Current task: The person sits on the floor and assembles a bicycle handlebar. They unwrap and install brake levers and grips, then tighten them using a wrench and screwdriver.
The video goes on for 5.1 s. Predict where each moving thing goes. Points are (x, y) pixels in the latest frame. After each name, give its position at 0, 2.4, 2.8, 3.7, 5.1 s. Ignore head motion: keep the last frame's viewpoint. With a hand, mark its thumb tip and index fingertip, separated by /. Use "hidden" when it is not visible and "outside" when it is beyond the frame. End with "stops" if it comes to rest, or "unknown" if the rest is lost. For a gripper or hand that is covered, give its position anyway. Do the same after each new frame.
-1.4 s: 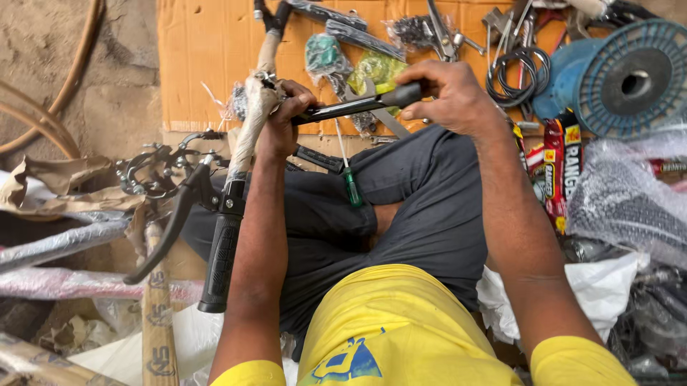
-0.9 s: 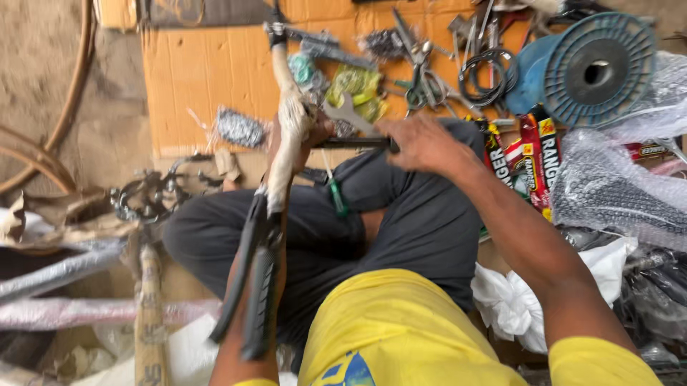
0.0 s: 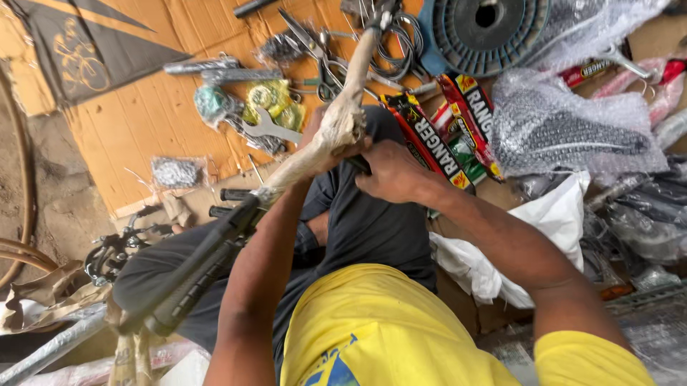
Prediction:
paper-wrapped handlebar with brake levers: hidden hidden (138, 161) (194, 127) (173, 149)
black rubber grip: (236, 194) (236, 194) (253, 195) (273, 196) (368, 107)
green-handled screwdriver: (258, 174) (258, 174) (258, 174) (296, 207) hidden
left hand: (366, 147)/(349, 121) (229, 133)/(232, 112) (174, 149)/(174, 138) (232, 126)/(238, 126) (199, 140)/(212, 117)

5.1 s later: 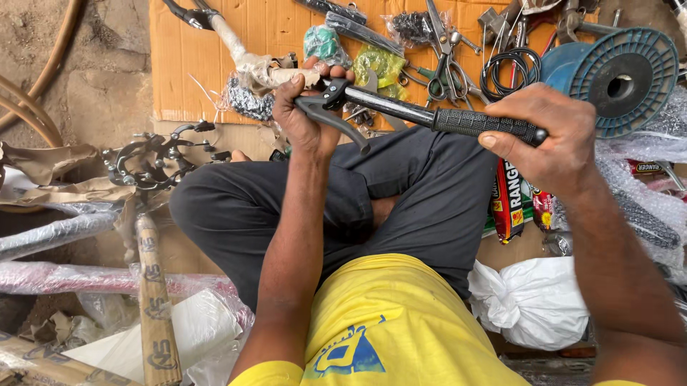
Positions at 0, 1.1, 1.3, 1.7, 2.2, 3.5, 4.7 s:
paper-wrapped handlebar with brake levers: (261, 73) (236, 93) (231, 93) (234, 84) (238, 79) (227, 94) (219, 162)
black rubber grip: (488, 125) (455, 142) (448, 146) (461, 157) (469, 162) (417, 131) (408, 41)
left hand: (295, 77)/(316, 59) (331, 81)/(307, 109) (332, 82)/(301, 115) (332, 85)/(308, 114) (333, 81)/(312, 109) (326, 76)/(306, 107) (288, 66)/(286, 107)
right hand: (485, 134)/(498, 113) (444, 164)/(444, 121) (457, 170)/(439, 126) (442, 176)/(439, 130) (445, 170)/(442, 139) (410, 135)/(406, 110) (386, 124)/(391, 109)

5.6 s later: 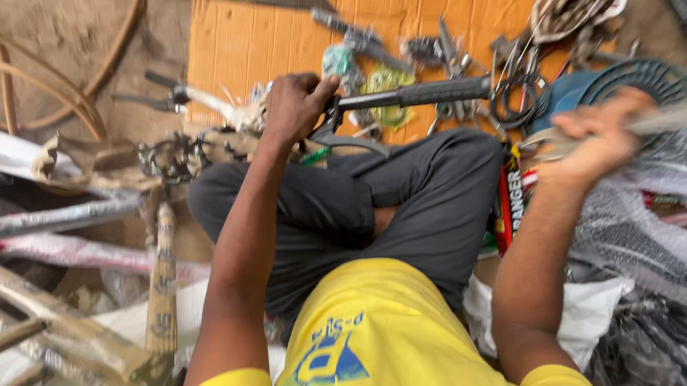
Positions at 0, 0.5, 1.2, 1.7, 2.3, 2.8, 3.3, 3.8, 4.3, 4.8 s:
paper-wrapped handlebar with brake levers: (249, 118) (247, 126) (247, 116) (237, 132) stops
black rubber grip: (443, 91) (426, 74) (403, 62) (397, 50) (397, 65) (401, 72) (378, 86) (384, 77) (374, 91) (382, 91)
large silver open-ended wrench: (623, 129) (596, 133) (480, 33) (485, 71) (547, 90) (604, 108) (451, 88) (575, 88) (474, 69) (449, 96)
left hand: (338, 82)/(321, 105) (314, 71)/(302, 101) (401, 87)/(382, 48) (396, 66)/(372, 72) (325, 116)/(318, 110) (337, 119)/(327, 111) (333, 121)/(322, 113) (330, 120)/(321, 112) (331, 124)/(323, 118) (333, 128)/(321, 121)
right hand: (599, 119)/(575, 128) (496, 120)/(494, 121) (450, 59)/(418, 46) (467, 102)/(448, 109) (488, 104)/(489, 106) (457, 115)/(460, 109) (459, 113)/(460, 102) (448, 109)/(450, 99) (462, 105)/(463, 98) (475, 113)/(466, 111)

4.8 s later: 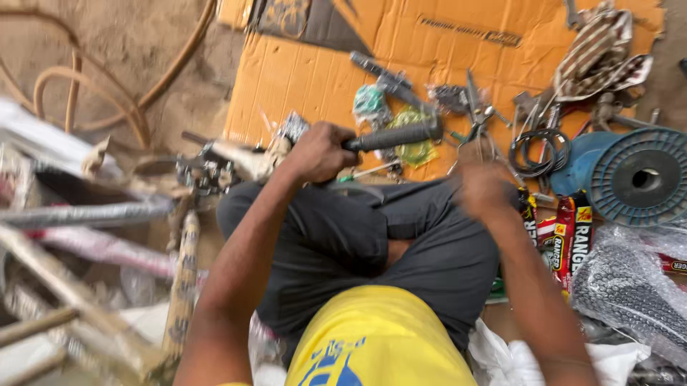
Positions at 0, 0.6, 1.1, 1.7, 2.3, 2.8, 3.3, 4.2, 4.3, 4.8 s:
paper-wrapped handlebar with brake levers: (261, 163) (256, 164) (250, 169) (254, 165) (243, 156) (240, 127) (244, 124) (360, 123) (368, 125) (419, 102)
black rubber grip: (399, 135) (389, 137) (377, 141) (380, 145) (371, 133) (398, 145) (396, 112) (159, 115) (214, 154) (277, 127)
large silver open-ended wrench: (462, 145) (584, 164) (454, 136) (436, 142) (532, 143) (479, 148) (617, 155) (460, 112) stops
left hand: (351, 164)/(341, 157) (349, 164)/(346, 155) (344, 164)/(341, 160) (347, 165)/(346, 155) (297, 125)/(291, 152) (316, 101)/(302, 131) (318, 94)/(304, 124) (289, 92)/(328, 90) (316, 86)/(345, 76) (286, 146)/(278, 120)
right hand: (485, 162)/(477, 160) (467, 176)/(461, 152) (454, 179)/(450, 164) (444, 178)/(443, 176) (501, 158)/(501, 159) (479, 177)/(479, 171) (540, 143)/(532, 148) (412, 123)/(357, 145) (407, 125)/(367, 139) (408, 129)/(415, 112)

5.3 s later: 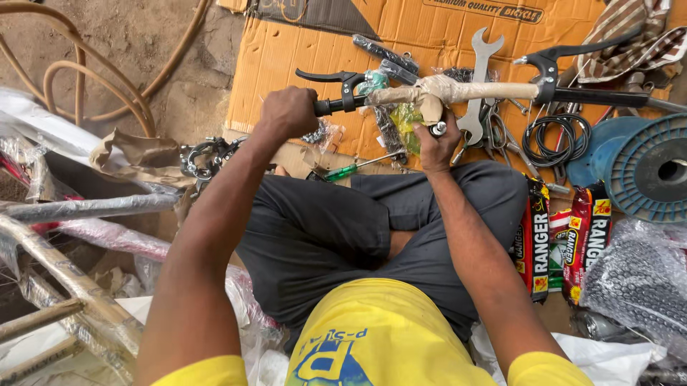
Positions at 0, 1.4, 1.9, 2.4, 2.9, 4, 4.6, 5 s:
paper-wrapped handlebar with brake levers: (436, 91) (449, 92) (463, 90) (448, 89) (449, 73) (429, 91) stops
black rubber grip: (301, 109) (302, 105) (309, 102) (308, 135) (306, 130) (318, 155) (323, 160) (325, 159)
left hand: (309, 113)/(310, 109) (291, 112)/(287, 101) (302, 119)/(288, 104) (305, 140)/(306, 130) (318, 161)/(310, 148) (326, 162)/(323, 154) (330, 163)/(329, 155) (329, 161)/(327, 141)
right hand: (420, 121)/(432, 101) (427, 120)/(437, 104) (444, 116)/(452, 105) (434, 119)/(443, 105) (437, 119)/(445, 103) (427, 125)/(433, 111) (426, 123)/(432, 111) (425, 117)/(432, 107)

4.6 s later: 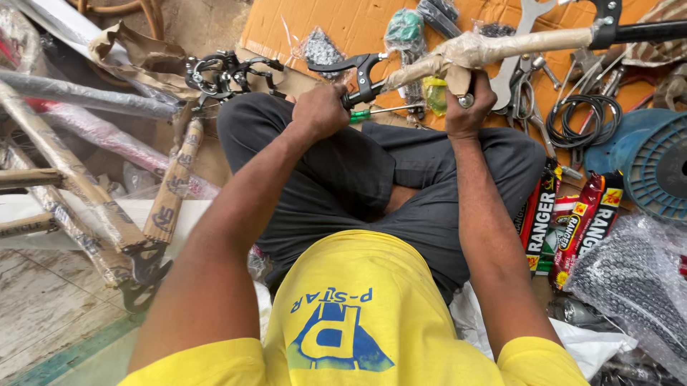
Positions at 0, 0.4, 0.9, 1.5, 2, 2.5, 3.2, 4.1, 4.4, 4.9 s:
paper-wrapped handlebar with brake levers: (464, 53) (463, 49) (515, 45) (516, 49) (496, 44) (475, 51) (459, 61) (350, 55) (349, 40) (350, 29)
black rubber grip: (335, 105) (337, 103) (350, 51) (354, 51) (338, 64) (332, 82) (333, 94) (276, 50) (275, 42) (275, 36)
left hand: (341, 109)/(342, 101) (341, 106)/(342, 85) (332, 93)/(325, 54) (328, 88)/(327, 54) (332, 89)/(331, 73) (331, 84)/(328, 77) (356, 89)/(349, 87) (410, 90)/(399, 62) (409, 44)/(398, 46) (413, 11)/(412, 22)
right hand: (449, 81)/(458, 69) (449, 75)/(459, 65) (490, 78)/(507, 61) (486, 81)/(502, 63) (470, 81)/(484, 66) (455, 84)/(472, 68) (443, 86)/(457, 74) (377, 99)/(380, 78) (517, 93)/(523, 87) (393, 137)/(397, 137)

